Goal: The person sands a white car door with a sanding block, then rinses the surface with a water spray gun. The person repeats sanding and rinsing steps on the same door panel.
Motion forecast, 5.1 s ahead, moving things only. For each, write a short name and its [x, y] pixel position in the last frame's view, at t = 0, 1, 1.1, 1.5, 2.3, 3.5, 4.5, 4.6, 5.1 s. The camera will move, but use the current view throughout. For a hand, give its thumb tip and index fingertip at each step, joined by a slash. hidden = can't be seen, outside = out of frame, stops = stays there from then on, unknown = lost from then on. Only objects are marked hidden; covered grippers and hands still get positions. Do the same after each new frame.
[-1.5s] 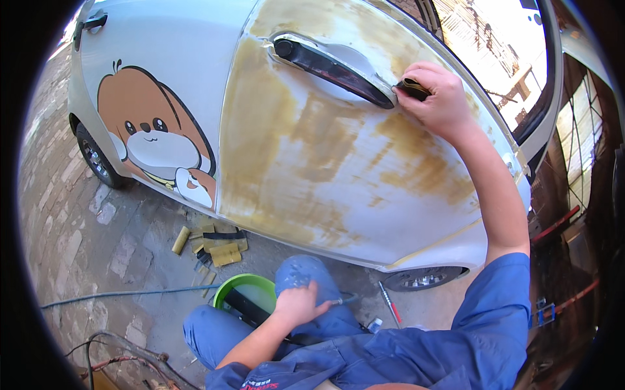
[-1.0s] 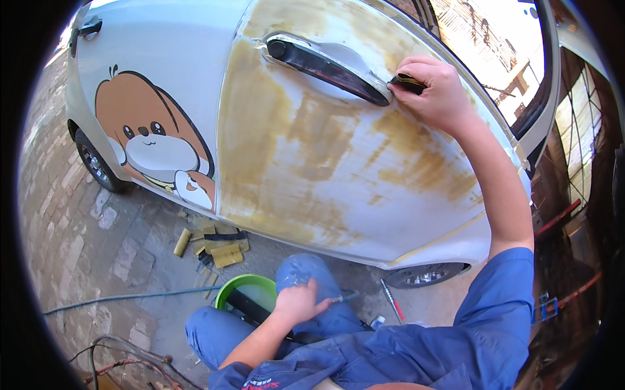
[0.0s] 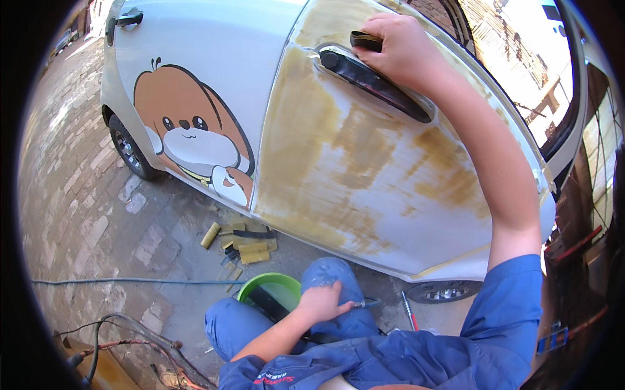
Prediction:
black folded sandpaper block: [366, 41] [363, 30] [369, 35] [380, 40] [454, 146] [323, 314] [318, 302] [318, 300] [330, 300]
left hand: [352, 304]/[335, 290] [355, 305]/[336, 292] [355, 305]/[336, 292] [355, 305]/[336, 292] [351, 304]/[336, 289] [306, 36]/[266, 28] [304, 33]/[284, 36] [272, 42]/[259, 40] [331, 307]/[326, 299]
right hand: [358, 48]/[365, 39] [356, 42]/[368, 35] [358, 44]/[370, 36] [358, 46]/[372, 37] [441, 138]/[443, 129] [322, 317]/[322, 308] [317, 305]/[316, 297] stops

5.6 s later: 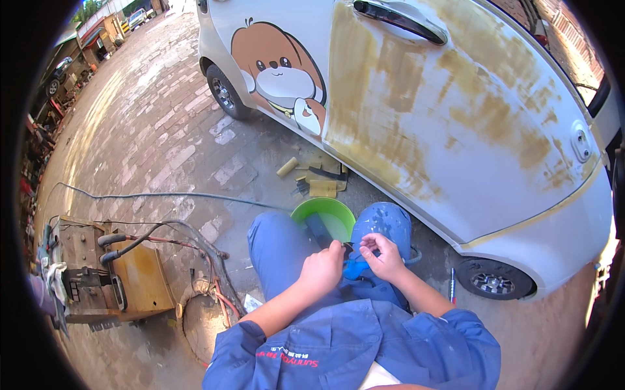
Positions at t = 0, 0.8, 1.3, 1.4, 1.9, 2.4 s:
black folded sandpaper block: [347, 250] [334, 240] [251, 164] [251, 160] [414, 269] [421, 220]
blue spray gun with long metal nozzle: [355, 267] [366, 260] [445, 224] [481, 216] [537, 191] [590, 243]
blue hose: [176, 194] [176, 194] [164, 203] [173, 200] [439, 247] [439, 211]
left hand: [341, 257]/[339, 253] [328, 252]/[322, 247] [245, 165]/[253, 163] [248, 160]/[255, 158] [414, 268]/[417, 265] [418, 221]/[416, 217]
right hand: [361, 249]/[365, 240] [368, 282]/[365, 278] [441, 246]/[420, 247] [472, 237]/[451, 228] [528, 208]/[514, 191] [604, 241]/[598, 224]

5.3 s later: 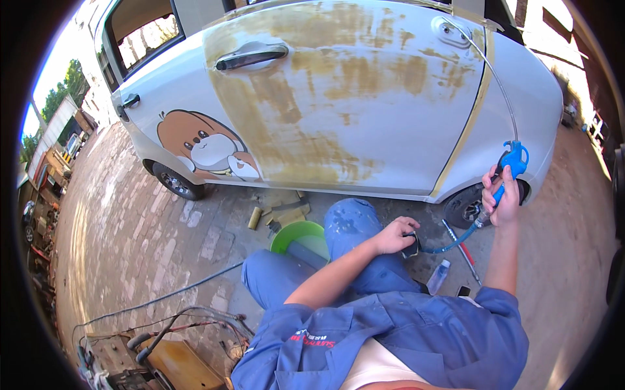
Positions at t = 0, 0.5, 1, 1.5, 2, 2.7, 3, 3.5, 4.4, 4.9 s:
black folded sandpaper block: [411, 246] [410, 244] [410, 243] [390, 230] [357, 225] [352, 222] stops
blue spray gun with long metal nozzle: [514, 161] [474, 127] [437, 95] [389, 64] [351, 54] [336, 57] [336, 60] [343, 63] [359, 57] [352, 61]
blue hose: [444, 249] [433, 233] [422, 219] [395, 205] [378, 202] [371, 201] [372, 204] [376, 201] [392, 204] [388, 205]
left hand: [412, 240]/[410, 242] [411, 240]/[410, 240] [410, 239]/[409, 241] [388, 226]/[389, 227] [355, 224]/[355, 223] [349, 220]/[348, 219] stops
right hand: [509, 166]/[494, 173] [469, 135]/[455, 146] [430, 103]/[422, 121] [382, 71]/[382, 92] [343, 63]/[348, 84] [328, 66]/[336, 86] [328, 70]/[337, 90] [334, 75]/[345, 96] [352, 70]/[365, 89] [345, 75]/[359, 95]

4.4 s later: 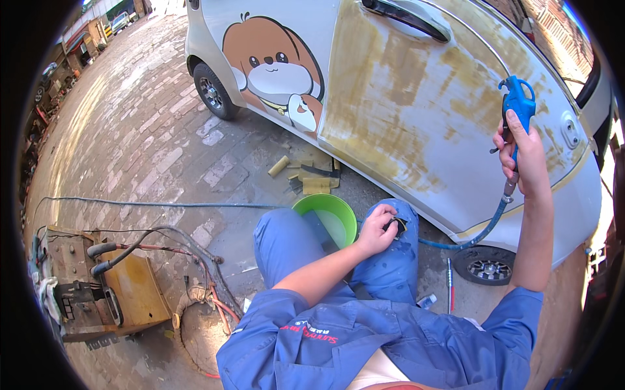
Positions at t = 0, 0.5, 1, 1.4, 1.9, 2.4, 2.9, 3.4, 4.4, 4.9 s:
blue spray gun with long metal nozzle: [518, 103] [513, 103] [509, 105] [517, 135] [514, 147] [500, 165] [494, 175] [507, 188] [498, 202] [488, 199]
blue hose: [470, 243] [469, 243] [468, 241] [467, 252] [462, 259] [453, 261] [445, 263] [446, 265] [442, 268] [440, 264]
right hand: [508, 109]/[502, 130] [503, 110]/[497, 132] [500, 113]/[493, 134] [508, 141]/[498, 160] [504, 152]/[494, 172] [490, 169]/[479, 189] [487, 177]/[473, 195] [498, 190]/[484, 200] [489, 204]/[476, 211] [481, 201]/[468, 209]

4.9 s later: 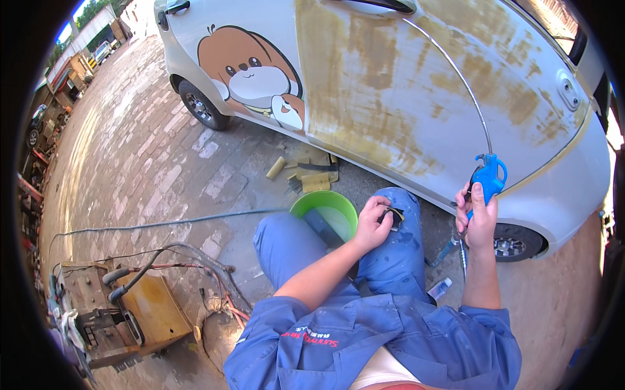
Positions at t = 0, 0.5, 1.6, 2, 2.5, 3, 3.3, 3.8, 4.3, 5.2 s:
black folded sandpaper block: [393, 217] [393, 217] [394, 217] [395, 217] [394, 216] [392, 216] [391, 216] [388, 216] [350, 187] [347, 184]
blue spray gun with long metal nozzle: [487, 178] [479, 167] [479, 143] [469, 117] [486, 92] [508, 143] [509, 162] [509, 186] [501, 189] [472, 208]
blue hose: [441, 253] [436, 246] [429, 234] [432, 226] [436, 217] [443, 233] [444, 240] [448, 248] [448, 251] [441, 262]
left hand: [389, 215]/[389, 212] [390, 214]/[390, 213] [391, 214]/[391, 213] [392, 215]/[391, 212] [391, 213]/[391, 210] [389, 214]/[389, 211] [387, 215]/[388, 210] [385, 212]/[384, 211] [342, 184]/[348, 184] [337, 181]/[343, 183]
right hand: [479, 182]/[466, 191] [470, 171]/[458, 183] [466, 147]/[453, 161] [460, 122]/[447, 139] [475, 97]/[462, 114] [495, 146]/[480, 156] [500, 165]/[483, 172] [500, 189]/[483, 194] [494, 193]/[477, 198] [464, 212]/[453, 219]

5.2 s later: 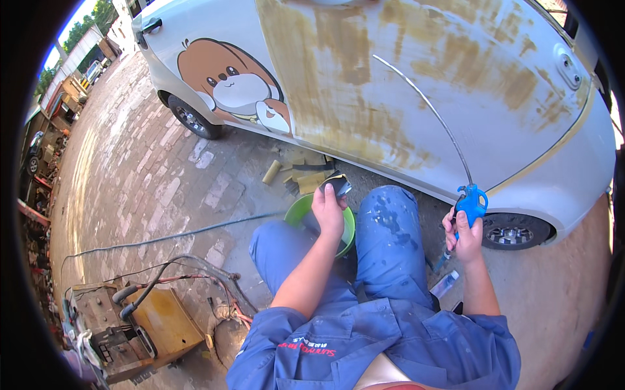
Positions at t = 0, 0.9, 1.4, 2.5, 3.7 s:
blue spray gun with long metal nozzle: [471, 205] [474, 179] [468, 192] [476, 203] [451, 185]
blue hose: [438, 264] [434, 246] [434, 257] [439, 264] [428, 257]
right hand: [462, 210]/[451, 217] [465, 183]/[452, 194] [459, 197]/[449, 210] [467, 207]/[457, 218] [441, 191]/[436, 206]

